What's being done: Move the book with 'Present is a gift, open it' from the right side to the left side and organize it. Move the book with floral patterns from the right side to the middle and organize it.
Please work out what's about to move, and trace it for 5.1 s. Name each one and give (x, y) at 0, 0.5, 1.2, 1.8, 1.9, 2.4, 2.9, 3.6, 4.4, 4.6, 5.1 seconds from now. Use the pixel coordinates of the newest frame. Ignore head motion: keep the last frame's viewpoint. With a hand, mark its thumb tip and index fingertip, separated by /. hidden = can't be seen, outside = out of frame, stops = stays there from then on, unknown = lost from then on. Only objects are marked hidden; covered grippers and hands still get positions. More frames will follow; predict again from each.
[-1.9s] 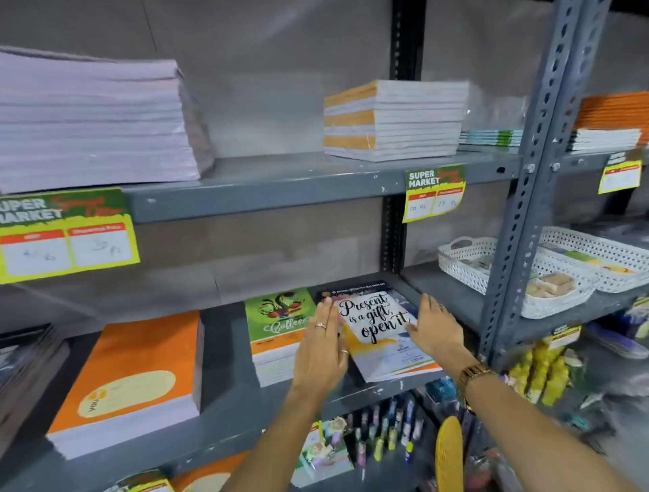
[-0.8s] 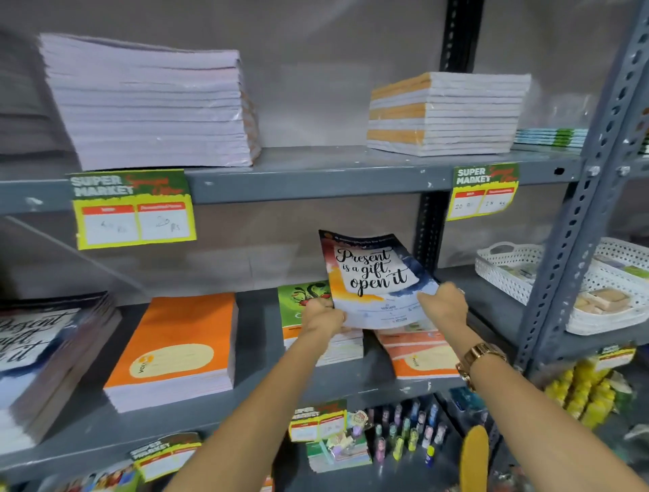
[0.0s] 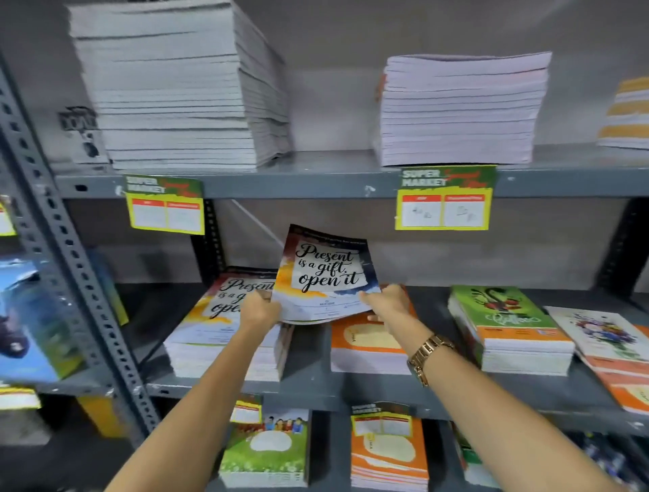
'Present is a gift, open it' book: (324, 275) (221, 290) (232, 294) (361, 287) stops
floral cover notebook: (600, 335) (600, 335) (600, 335) (600, 335) (600, 335) (613, 337) (630, 323) (537, 302) (570, 303) stops
floral cover notebook: (615, 372) (615, 372) (615, 372) (615, 372) (615, 372) (615, 372) (615, 372) (615, 372) (586, 349) (589, 352) (606, 319)
left hand: (268, 311)/(278, 306) (177, 331)/(178, 325) (300, 288)/(293, 279) (510, 296)/(502, 280) (539, 309)/(531, 298) (614, 398)/(602, 369) (600, 416)/(588, 379) (536, 407)/(526, 375) (567, 410)/(555, 378) stops
right hand: (359, 292)/(376, 294) (266, 316)/(279, 316) (371, 293)/(375, 281) (627, 339)/(635, 326) outside (630, 356)/outside outside (557, 312)/(559, 317) (624, 360)/outside (617, 368)/outside outside

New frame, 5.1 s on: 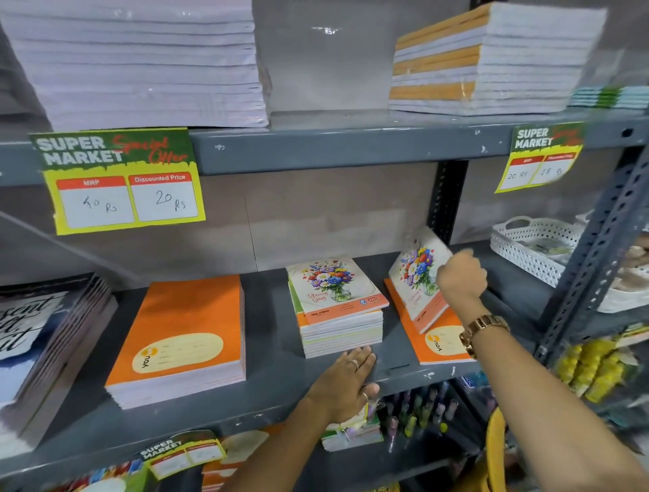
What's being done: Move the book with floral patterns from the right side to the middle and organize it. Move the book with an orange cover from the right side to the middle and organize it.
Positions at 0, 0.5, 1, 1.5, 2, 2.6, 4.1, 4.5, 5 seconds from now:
floral cover notebook: (422, 277) (353, 260) (335, 283) stops
orange cover notebook: (436, 327) (436, 327) (436, 327) (436, 327) (439, 315) (444, 301) (183, 313) (178, 322) (177, 319)
left hand: (375, 381)/(374, 347) (357, 391)/(360, 356) (354, 390)/(357, 356) (364, 383)/(362, 351) (409, 368)/(400, 341) (421, 369)/(409, 337) (132, 368)/(140, 365) (106, 366)/(113, 368) (125, 358)/(125, 336)
right hand: (451, 267)/(467, 260) (392, 257)/(398, 258) (369, 279)/(380, 280) (417, 285)/(426, 289) (470, 337)/(490, 341) (491, 297)/(496, 299) (243, 293)/(240, 302) (222, 333)/(234, 336) (214, 330)/(224, 311)

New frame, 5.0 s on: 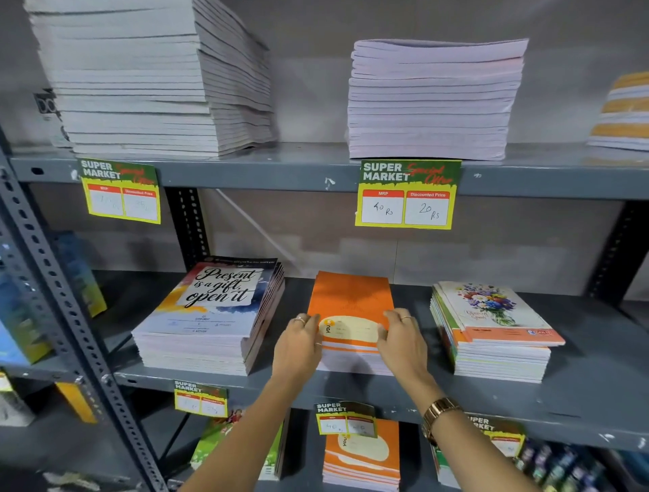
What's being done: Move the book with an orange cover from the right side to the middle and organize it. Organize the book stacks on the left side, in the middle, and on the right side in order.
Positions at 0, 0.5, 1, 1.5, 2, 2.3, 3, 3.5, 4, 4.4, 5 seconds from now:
left hand: (318, 327)/(316, 310) (323, 342)/(327, 317) (322, 343)/(327, 317) (319, 345)/(320, 317) (204, 333)/(206, 305) (186, 339)/(179, 312) (177, 334)/(182, 315) (177, 335)/(183, 317) (183, 337)/(182, 315) (241, 333)/(236, 298) (338, 324)/(332, 298)
right hand: (380, 324)/(386, 310) (369, 347)/(372, 320) (371, 353)/(370, 324) (367, 348)/(370, 321) (267, 338)/(270, 306) (216, 339)/(228, 302) (214, 337)/(224, 310) (214, 336)/(224, 310) (214, 338)/(223, 307) (302, 319)/(304, 289) (407, 332)/(408, 304)

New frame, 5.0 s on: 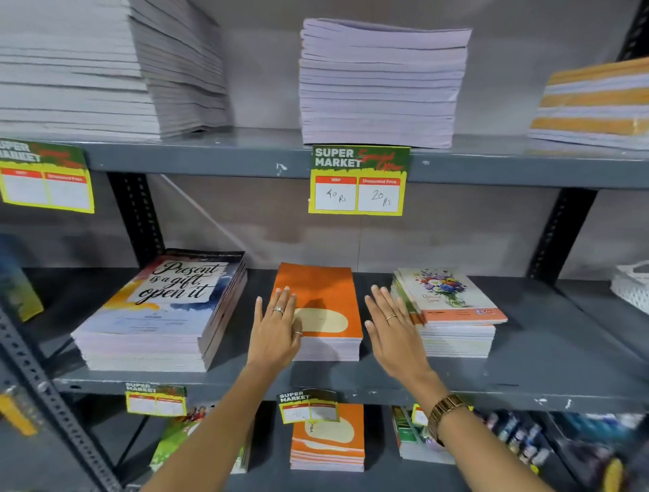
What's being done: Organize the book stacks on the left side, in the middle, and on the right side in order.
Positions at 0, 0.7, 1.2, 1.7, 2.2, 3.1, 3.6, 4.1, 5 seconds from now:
left hand: (299, 314)/(293, 288) (160, 339)/(152, 310) (129, 337)/(136, 313) (137, 338)/(136, 317) (133, 329)/(132, 329) (151, 330)/(149, 304) (309, 309)/(304, 292) (411, 315)/(404, 287) (430, 325)/(424, 297)
right hand: (367, 318)/(368, 290) (203, 343)/(205, 308) (178, 339)/(187, 309) (188, 333)/(187, 311) (195, 334)/(186, 310) (246, 323)/(247, 292) (397, 312)/(400, 287) (475, 312)/(480, 289) (483, 325)/(484, 302)

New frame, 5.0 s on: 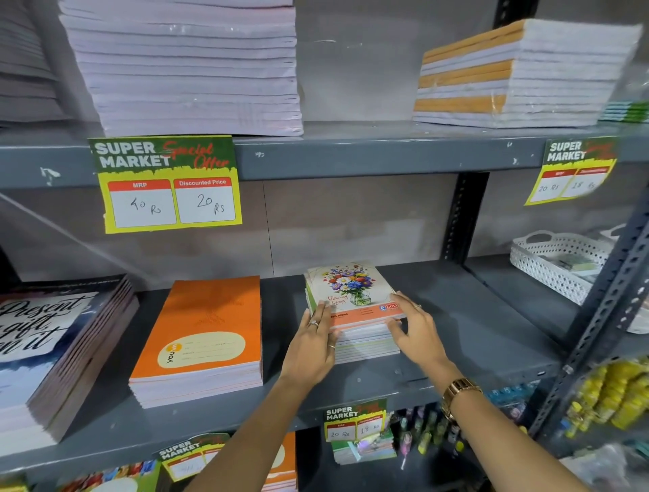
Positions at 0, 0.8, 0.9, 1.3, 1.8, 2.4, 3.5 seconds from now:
left hand: (337, 330)/(330, 300) (331, 329)/(325, 299) (331, 329)/(325, 300) (322, 341)/(326, 302) (325, 346)/(323, 304) (333, 340)/(324, 306) (319, 344)/(322, 309)

